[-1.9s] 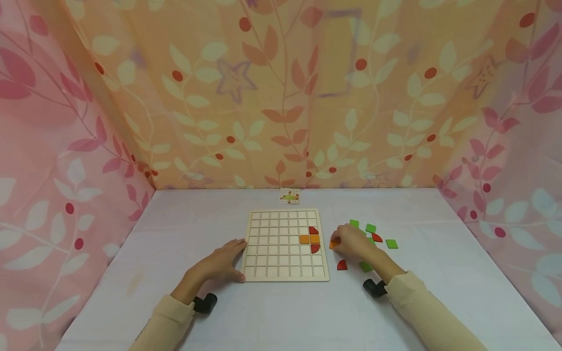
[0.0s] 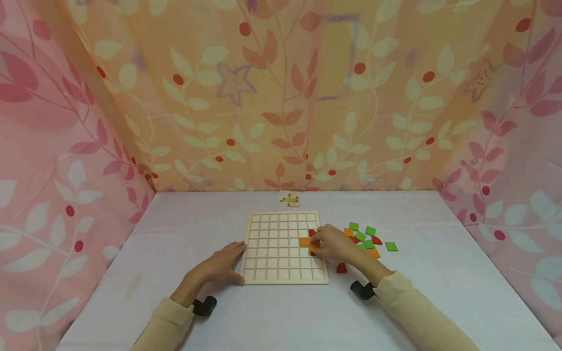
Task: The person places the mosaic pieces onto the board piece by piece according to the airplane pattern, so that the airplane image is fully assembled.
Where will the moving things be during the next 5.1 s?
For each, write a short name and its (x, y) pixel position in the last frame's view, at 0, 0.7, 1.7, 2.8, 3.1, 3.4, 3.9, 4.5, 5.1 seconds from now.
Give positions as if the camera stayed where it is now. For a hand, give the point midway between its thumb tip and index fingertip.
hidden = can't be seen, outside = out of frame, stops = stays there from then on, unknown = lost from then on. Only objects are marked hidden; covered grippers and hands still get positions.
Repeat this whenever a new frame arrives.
right hand: (311, 251) (303, 254) (304, 253) (339, 227) (345, 227) (350, 228) stops

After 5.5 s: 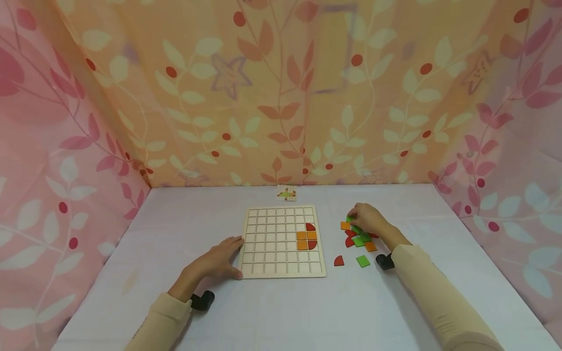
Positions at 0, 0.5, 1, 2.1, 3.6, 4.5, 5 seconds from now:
green square mosaic tile: (351, 218) (351, 218) (334, 216) (293, 235) stops
right hand: (349, 222) (349, 221) (332, 219) (289, 238) (310, 227) (357, 220) (366, 227)

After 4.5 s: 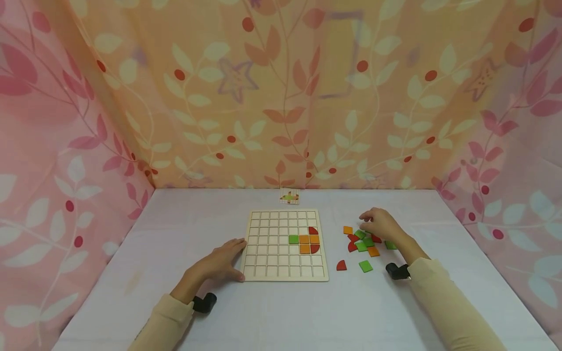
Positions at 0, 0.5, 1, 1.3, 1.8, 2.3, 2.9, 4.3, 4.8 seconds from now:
green square mosaic tile: (370, 229) (370, 229) (370, 228) (370, 229) (370, 229) (365, 226) (348, 226) (304, 240) (295, 247)
right hand: (360, 225) (368, 232) (368, 232) (368, 233) (368, 232) (363, 229) (345, 230) (301, 244) (292, 251)

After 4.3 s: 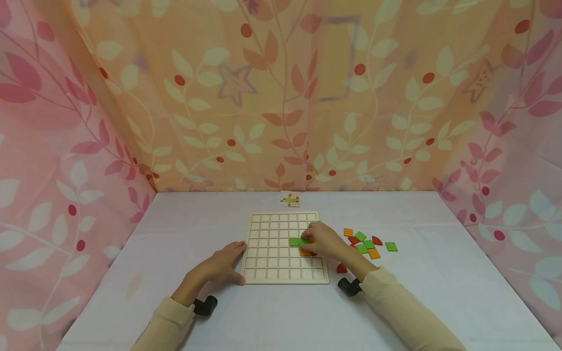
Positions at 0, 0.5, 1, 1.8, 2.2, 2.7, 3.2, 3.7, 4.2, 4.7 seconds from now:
green square mosaic tile: (304, 242) (295, 249) stops
right hand: (301, 246) (292, 253) (291, 254) (292, 252) (309, 242) (339, 234) (355, 236) stops

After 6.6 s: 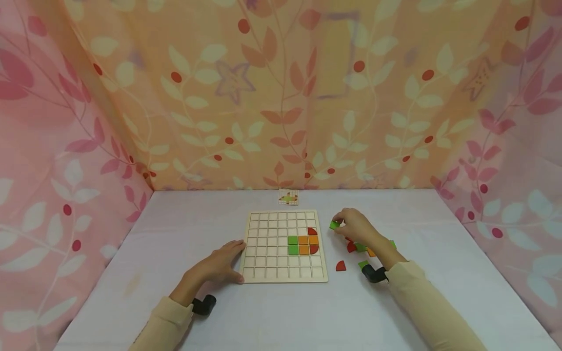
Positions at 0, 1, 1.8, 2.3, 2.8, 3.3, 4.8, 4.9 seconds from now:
green square mosaic tile: (334, 225) (290, 236) (283, 240) stops
right hand: (333, 229) (288, 239) (280, 243) (281, 242) (297, 237) (330, 233) (391, 247) (391, 247)

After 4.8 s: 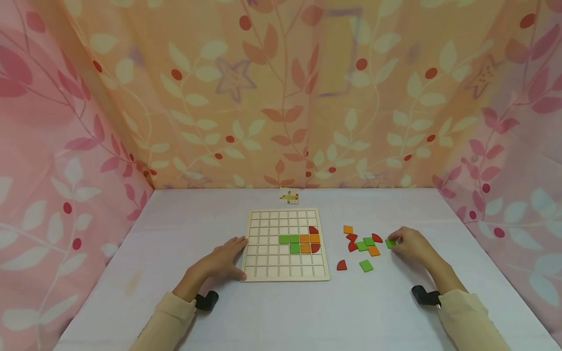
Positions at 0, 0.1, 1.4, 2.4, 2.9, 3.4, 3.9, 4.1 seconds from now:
green square mosaic tile: (392, 244) (391, 243) (389, 242) (357, 231) (342, 229) (330, 230) (314, 231) (308, 232)
right hand: (392, 246) (392, 247) (390, 246) (356, 235) (341, 233) (328, 234) (312, 234) (306, 236)

